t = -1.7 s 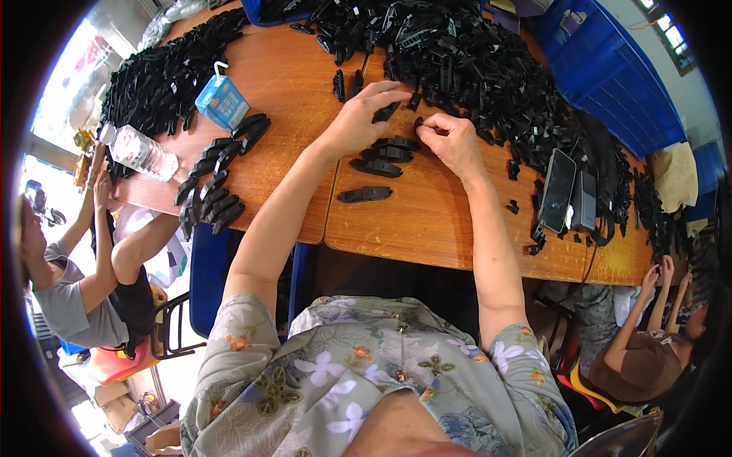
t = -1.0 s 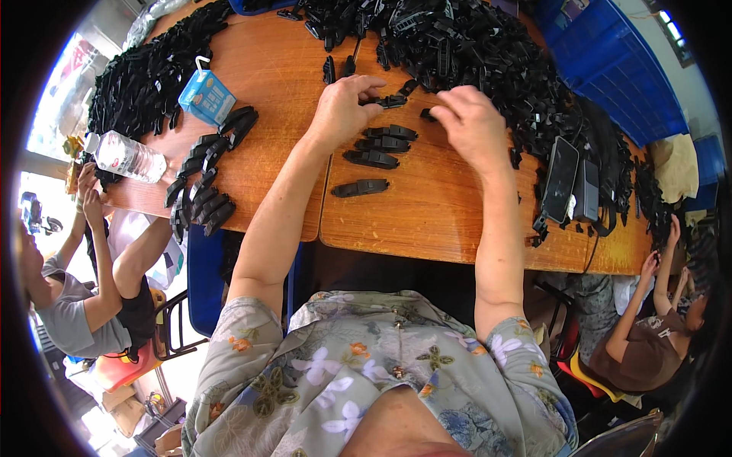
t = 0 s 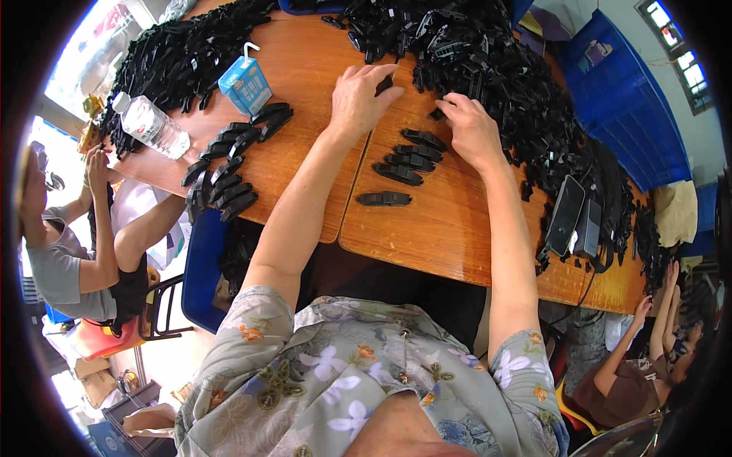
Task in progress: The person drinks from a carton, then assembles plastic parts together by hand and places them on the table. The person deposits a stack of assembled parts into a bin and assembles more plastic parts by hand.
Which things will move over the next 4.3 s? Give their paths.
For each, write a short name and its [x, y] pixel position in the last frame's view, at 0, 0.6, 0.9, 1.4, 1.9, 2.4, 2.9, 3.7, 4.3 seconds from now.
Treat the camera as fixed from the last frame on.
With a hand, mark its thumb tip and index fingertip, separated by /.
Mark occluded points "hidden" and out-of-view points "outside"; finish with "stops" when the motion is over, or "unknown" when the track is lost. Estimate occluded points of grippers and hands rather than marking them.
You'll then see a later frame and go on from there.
long black plastic clip body: [383, 83] [416, 98] [416, 110] [427, 127] [425, 128] [273, 143] stops
long black plastic clip body: [385, 86] [385, 86] [385, 86] [385, 86] [385, 86] [390, 96] [408, 97] [418, 122] [426, 123]
small black plastic cap: [438, 113] [447, 131] [451, 133] [445, 128] hidden hidden hidden hidden hidden
small black plastic cap: [441, 110] [441, 110] [441, 110] [441, 110] [441, 110] [433, 103] [434, 122] [434, 126] hidden
left hand: [403, 99]/[400, 78] [415, 112]/[409, 107] [410, 104]/[409, 99] [421, 122]/[425, 113] [418, 116]/[421, 106] [395, 102]/[386, 86] [395, 94]/[400, 80] [408, 125]/[416, 100] [411, 124]/[417, 107]
right hand: [447, 120]/[443, 108] [448, 130]/[449, 127] [453, 132]/[458, 132] [445, 135]/[447, 126] [432, 129]/[439, 132] [436, 107]/[432, 100] [438, 126]/[441, 118] [434, 133]/[436, 125] [426, 130]/[435, 132]

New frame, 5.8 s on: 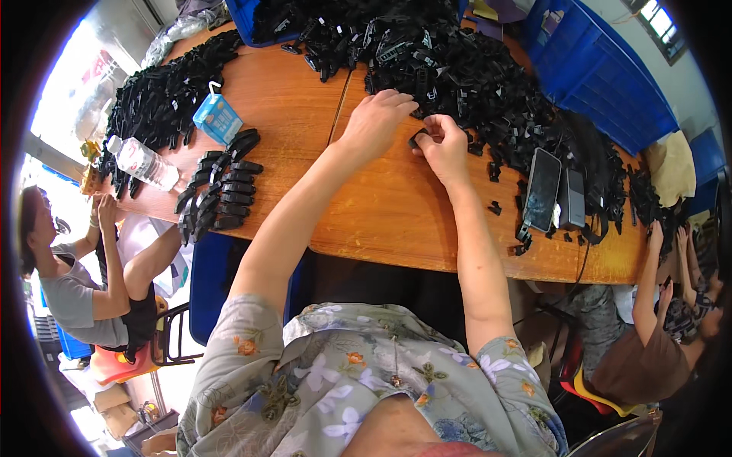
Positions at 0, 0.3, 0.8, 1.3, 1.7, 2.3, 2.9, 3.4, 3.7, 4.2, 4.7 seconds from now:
long black plastic clip body: hidden [396, 123] [378, 143] [382, 145] [394, 159] [323, 166] hidden hidden hidden hidden hidden
long black plastic clip body: hidden [334, 86] [334, 86] [334, 86] [334, 86] [334, 86] [334, 86] [334, 96] [351, 135] [358, 161] [369, 162]
small black plastic cap: hidden hidden hidden hidden [389, 119] [383, 121] [398, 146] [397, 146] [397, 145] [398, 142] [396, 167]
left hand: [394, 121]/[409, 106] [390, 124]/[400, 112] [368, 144]/[375, 123] [372, 146]/[379, 127] [378, 159]/[386, 147] [309, 171]/[312, 161] [226, 197]/[225, 178] [327, 103]/[322, 95] [346, 152]/[349, 135] [356, 147]/[372, 140] [365, 166]/[375, 148]
right hand: [419, 136]/[421, 130] [418, 134]/[418, 130] [412, 149]/[412, 139] [407, 151]/[406, 143] [372, 106]/[376, 109] [381, 119]/[372, 111] [401, 143]/[401, 140] [394, 151]/[400, 145] [394, 150]/[402, 145] [393, 147]/[400, 143] [395, 173]/[398, 167]

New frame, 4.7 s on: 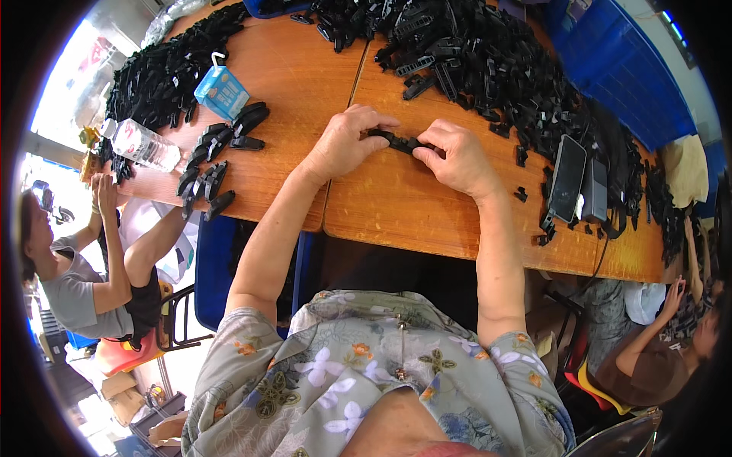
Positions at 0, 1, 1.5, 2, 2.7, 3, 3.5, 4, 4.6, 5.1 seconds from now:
long black plastic clip body: [392, 139] [390, 163] stops
long black plastic clip body: hidden [416, 85] [384, 102] [396, 131] [402, 151] stops
long black plastic clip body: hidden hidden hidden hidden hidden [419, 64] [388, 102] [389, 113] [403, 127] [410, 142]
small black plastic cap: hidden [459, 117] [431, 129] [424, 136] hidden hidden hidden hidden hidden hidden
small black plastic cap: hidden [416, 112] [416, 112] [416, 112] [406, 122] [425, 118] [429, 126] [426, 123] hidden hidden
left hand: [383, 143]/[395, 123] [410, 94]/[410, 80] [374, 110]/[375, 96] [396, 134]/[405, 121] [391, 108]/[398, 97] [412, 72]/[416, 55] [375, 102]/[379, 96] [383, 110]/[401, 98] [399, 132]/[413, 107] [392, 91]/[395, 81]
right hand: [417, 151]/[419, 145] [452, 119]/[455, 110] [432, 124]/[438, 122] [423, 145]/[428, 136] [422, 129]/[411, 116] [424, 126]/[424, 116] [428, 129]/[434, 121] [427, 129]/[433, 118] [416, 136]/[418, 129] [435, 125]/[423, 110]

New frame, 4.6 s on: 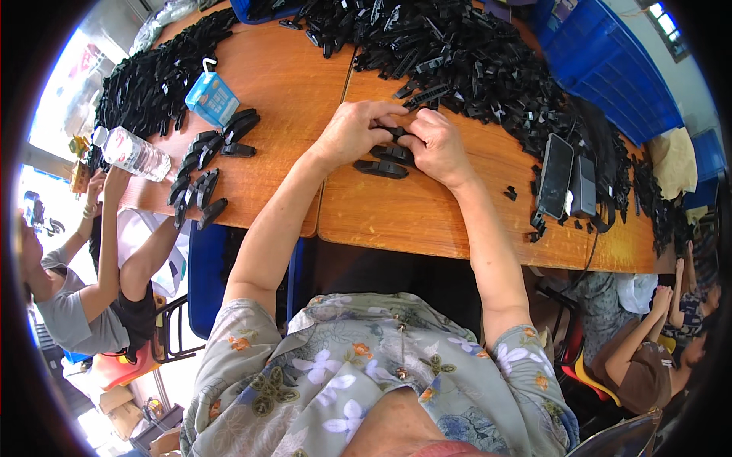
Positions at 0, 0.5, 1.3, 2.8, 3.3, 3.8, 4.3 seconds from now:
long black plastic clip body: [392, 133] [400, 147] stops
long black plastic clip body: hidden hidden [417, 91] [402, 125] [407, 128] stops
small black plastic cap: hidden hidden [447, 122] [425, 128] hidden hidden hidden
left hand: [388, 137]/[402, 112] [381, 97]/[383, 86] [406, 100]/[411, 86] [393, 128]/[397, 116] [400, 130]/[405, 118] [402, 130]/[406, 120] [389, 119]/[396, 106]
right hand: [405, 141]/[407, 133] [423, 129]/[411, 115] [444, 129]/[448, 119] [426, 135]/[427, 123] [422, 136]/[422, 126] [427, 139]/[429, 131] [444, 118]/[444, 110]

